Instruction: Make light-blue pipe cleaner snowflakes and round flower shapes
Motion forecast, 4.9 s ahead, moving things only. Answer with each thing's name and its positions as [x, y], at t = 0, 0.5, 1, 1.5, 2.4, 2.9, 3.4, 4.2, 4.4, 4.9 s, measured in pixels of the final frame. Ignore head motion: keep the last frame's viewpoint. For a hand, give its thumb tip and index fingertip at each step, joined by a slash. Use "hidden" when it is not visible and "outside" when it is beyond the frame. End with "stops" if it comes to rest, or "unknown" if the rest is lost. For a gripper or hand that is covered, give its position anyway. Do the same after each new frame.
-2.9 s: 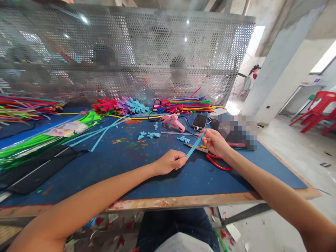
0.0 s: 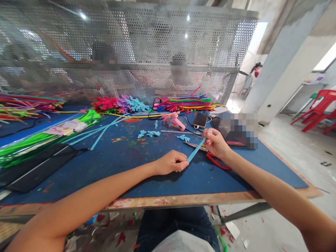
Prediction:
light-blue pipe cleaner: [197, 149] [197, 149] [197, 148] [193, 145] [181, 161] [180, 153] [178, 149] [175, 151] [177, 148] [182, 146]
left hand: [188, 165]/[177, 171] [188, 164]/[177, 171] [189, 162]/[179, 171] [190, 158]/[184, 168] [188, 150]/[191, 157] [185, 146]/[187, 151] [183, 142]/[183, 140] [184, 144]/[184, 148] [183, 144]/[184, 147] [178, 148]/[181, 146]
right hand: [206, 135]/[209, 137] [207, 134]/[211, 136] [207, 131]/[210, 134] [207, 127]/[203, 125] [193, 140]/[191, 137] unknown

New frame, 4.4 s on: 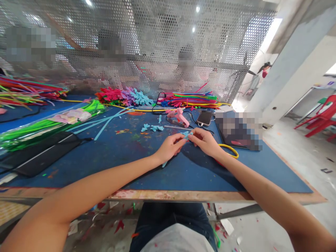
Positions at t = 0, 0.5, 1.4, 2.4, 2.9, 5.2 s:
light-blue pipe cleaner: [181, 143] [186, 142] [168, 155] [166, 155] [176, 144] [188, 142]
left hand: [188, 140]/[188, 143] [182, 144]/[184, 142] [183, 152]/[177, 154] [184, 150]/[180, 154] [185, 138]/[185, 141] unknown
right hand: [189, 137]/[191, 140] [189, 140]/[190, 147] [187, 159]/[189, 162] [187, 152]/[189, 156] [193, 140]/[190, 133] [194, 137]/[188, 135]

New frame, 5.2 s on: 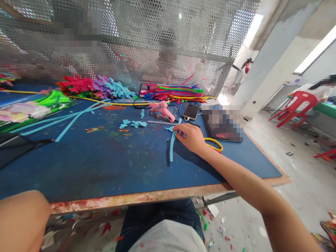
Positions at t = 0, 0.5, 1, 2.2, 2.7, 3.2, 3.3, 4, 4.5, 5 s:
light-blue pipe cleaner: [173, 139] [174, 138] [175, 142] [170, 145] [172, 133] [172, 137] [173, 135] [172, 134] [171, 130] [170, 131]
right hand: [179, 133]/[173, 132] [179, 134]/[173, 132] [179, 134]/[173, 132] [171, 142]/[165, 140] [173, 134]/[172, 133] [172, 139]/[171, 135] [175, 133]/[176, 129] [173, 140]/[174, 134] [180, 129]/[183, 112] [179, 136]/[175, 137]

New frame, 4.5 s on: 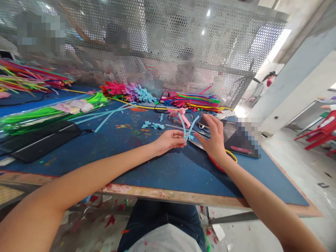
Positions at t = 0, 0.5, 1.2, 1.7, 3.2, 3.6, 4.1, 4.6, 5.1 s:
light-blue pipe cleaner: [187, 134] [187, 135] [182, 131] [185, 136] [185, 150] [184, 144] [188, 139] [189, 141] [190, 142]
left hand: [187, 141]/[186, 136] [188, 144]/[186, 140] [186, 138]/[183, 137] [188, 139]/[187, 136] [186, 140]/[185, 141] [189, 138]/[194, 136] [189, 141]/[192, 141] [191, 144]/[192, 144] [189, 144]/[191, 146]
right hand: [196, 134]/[202, 118] [195, 140]/[190, 140] [188, 142]/[181, 136] [189, 139]/[189, 137] [186, 143]/[186, 145] [192, 137]/[192, 140] [190, 138]/[191, 143] [192, 141]/[196, 149] [190, 142]/[196, 152]

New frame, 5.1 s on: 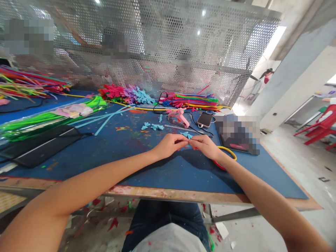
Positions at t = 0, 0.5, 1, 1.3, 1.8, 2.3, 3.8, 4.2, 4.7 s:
light-blue pipe cleaner: [189, 141] [188, 140] [181, 148] [182, 147] [185, 142] [179, 149] [174, 153] [185, 139] [184, 148]
left hand: [188, 144]/[191, 145] [186, 143]/[187, 140] [189, 141]/[184, 148] [187, 144]/[181, 152] [182, 146]/[178, 146] [188, 146]/[180, 152] [183, 154]/[180, 155] [187, 138]/[186, 137] [185, 146]/[185, 147]
right hand: [190, 142]/[195, 151] [190, 138]/[195, 145] [190, 142]/[194, 150] [192, 141]/[191, 147] [186, 144]/[189, 152] [191, 147]/[187, 147] [190, 158]/[183, 158] [190, 138]/[188, 138] [188, 147]/[185, 146]

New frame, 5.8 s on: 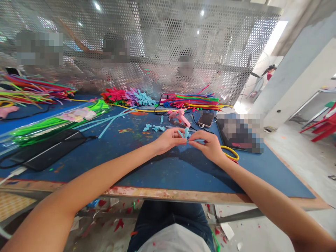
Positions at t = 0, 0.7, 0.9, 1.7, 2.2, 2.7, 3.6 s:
light-blue pipe cleaner: [186, 136] [187, 146] [189, 140] [187, 138] [189, 140] [185, 137] [184, 134]
left hand: [188, 142]/[187, 136] [186, 157]/[187, 148] [188, 148]/[186, 142] [191, 141]/[189, 142] [190, 141]/[188, 145] [190, 141]/[186, 144] [187, 137]/[185, 138]
right hand: [190, 144]/[188, 143] [188, 154]/[189, 150] [189, 145]/[192, 142] [189, 144]/[189, 143] [191, 144]/[190, 132] [193, 146]/[185, 146] [188, 143]/[185, 142]

